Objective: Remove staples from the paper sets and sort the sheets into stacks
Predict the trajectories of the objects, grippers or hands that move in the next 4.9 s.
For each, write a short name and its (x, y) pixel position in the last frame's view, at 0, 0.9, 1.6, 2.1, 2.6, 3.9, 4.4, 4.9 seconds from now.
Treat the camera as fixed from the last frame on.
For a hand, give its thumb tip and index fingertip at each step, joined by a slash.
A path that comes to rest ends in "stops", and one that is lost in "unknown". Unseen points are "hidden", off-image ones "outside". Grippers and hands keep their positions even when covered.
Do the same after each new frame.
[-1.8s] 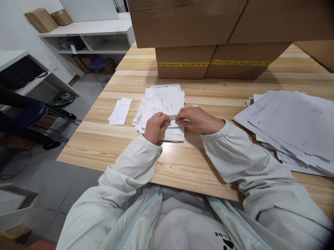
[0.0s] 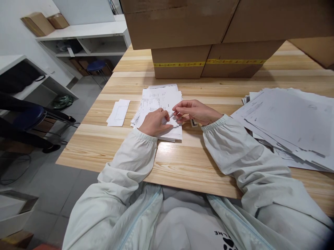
printed form sheets: (161, 105) (160, 105) (159, 104) (163, 110) (236, 118) hidden (258, 152) (209, 137)
left hand: (171, 126)/(168, 122) (170, 124)/(168, 121) (165, 116)/(169, 118) (183, 124)/(182, 131) (172, 110)/(180, 110) (190, 128)/(199, 124) (190, 128)/(202, 128) (189, 126)/(197, 123)
right hand: (175, 109)/(175, 111) (173, 109)/(173, 111) (175, 98)/(175, 110) (173, 102)/(179, 111) (242, 133)/(245, 126) unknown

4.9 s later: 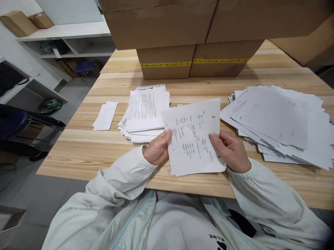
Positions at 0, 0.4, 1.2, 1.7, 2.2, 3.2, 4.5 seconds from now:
printed form sheets: (194, 138) (208, 132) (185, 122) (186, 124) (197, 125) (210, 143) (218, 179)
left hand: (173, 128)/(182, 124) (169, 139)/(169, 122) (163, 122)/(167, 115) (164, 124)/(170, 118) (177, 132)/(184, 123) (188, 143)/(192, 132) (198, 166)/(203, 154)
right hand: (211, 135)/(211, 142) (202, 148)/(201, 138) (197, 148)/(198, 149) (203, 152)/(195, 141) (203, 149)/(201, 142) (216, 149)/(217, 134) (224, 158)/(219, 146)

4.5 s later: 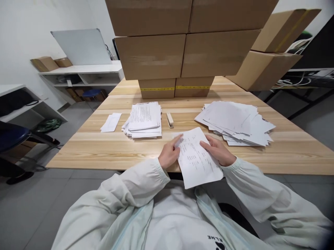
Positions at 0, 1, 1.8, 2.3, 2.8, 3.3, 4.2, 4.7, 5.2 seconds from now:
printed form sheets: (197, 158) (189, 139) (191, 123) (191, 132) (190, 143) (187, 140) (186, 144) (232, 94) (225, 113)
left hand: (182, 150)/(186, 141) (173, 133)/(179, 133) (171, 114)/(174, 112) (175, 119)/(172, 114) (176, 140)/(179, 134) (176, 135)/(178, 130) (173, 139)/(177, 134) (161, 119)/(164, 117) (155, 120)/(157, 118)
right hand: (198, 140)/(196, 137) (196, 128)/(195, 127) (199, 125)/(204, 121) (200, 124)/(201, 122) (191, 130)/(191, 129) (190, 108)/(189, 106) (188, 111)/(188, 106) (233, 104)/(238, 98) (233, 104)/(232, 100)

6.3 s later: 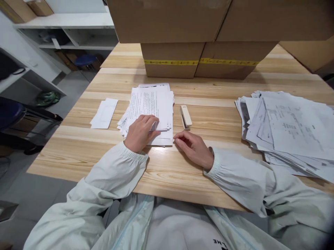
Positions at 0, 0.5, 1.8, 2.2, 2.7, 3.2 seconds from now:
left hand: (158, 131)/(159, 123) (161, 130)/(159, 123) (163, 130)/(158, 123) (162, 127)/(159, 123) (155, 121)/(156, 125) (147, 119)/(154, 112)
right hand: (176, 140)/(173, 140) (173, 130)/(167, 127) (165, 124)/(167, 124) (165, 126)/(166, 125) (164, 128)/(163, 126) (168, 125)/(168, 123)

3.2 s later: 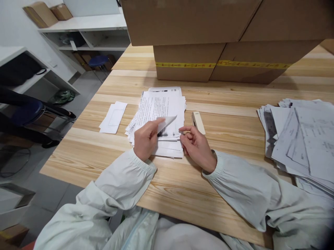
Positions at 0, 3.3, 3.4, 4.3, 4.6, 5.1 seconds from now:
sheets with dense printed text: (159, 113) (321, 184) (320, 188) (297, 249) (238, 186) (252, 178)
text sheet with black smudged edges: (172, 130) (180, 159) (176, 160) hidden hidden hidden
left hand: (157, 128)/(164, 120) (166, 138)/(174, 136) (165, 138)/(174, 137) (210, 243)/(253, 219) (214, 185)/(221, 178) (223, 173)/(223, 173)
right hand: (179, 135)/(179, 132) (272, 155)/(259, 172) unknown

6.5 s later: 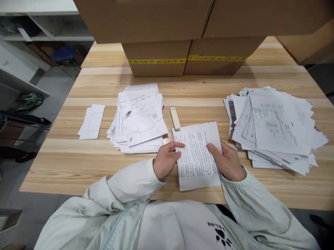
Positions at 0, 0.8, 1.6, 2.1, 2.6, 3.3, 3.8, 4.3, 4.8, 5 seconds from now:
sheets with dense printed text: (198, 156) (198, 160) (202, 166) (224, 148) (256, 121) stops
left hand: (185, 157)/(185, 150) (182, 155)/(185, 146) (181, 163)/(188, 159) (158, 135)/(160, 129) (151, 134)/(151, 122) (153, 139)/(149, 125) stops
right hand: (208, 145)/(205, 147) (188, 108)/(184, 109) (215, 140)/(217, 123) unknown

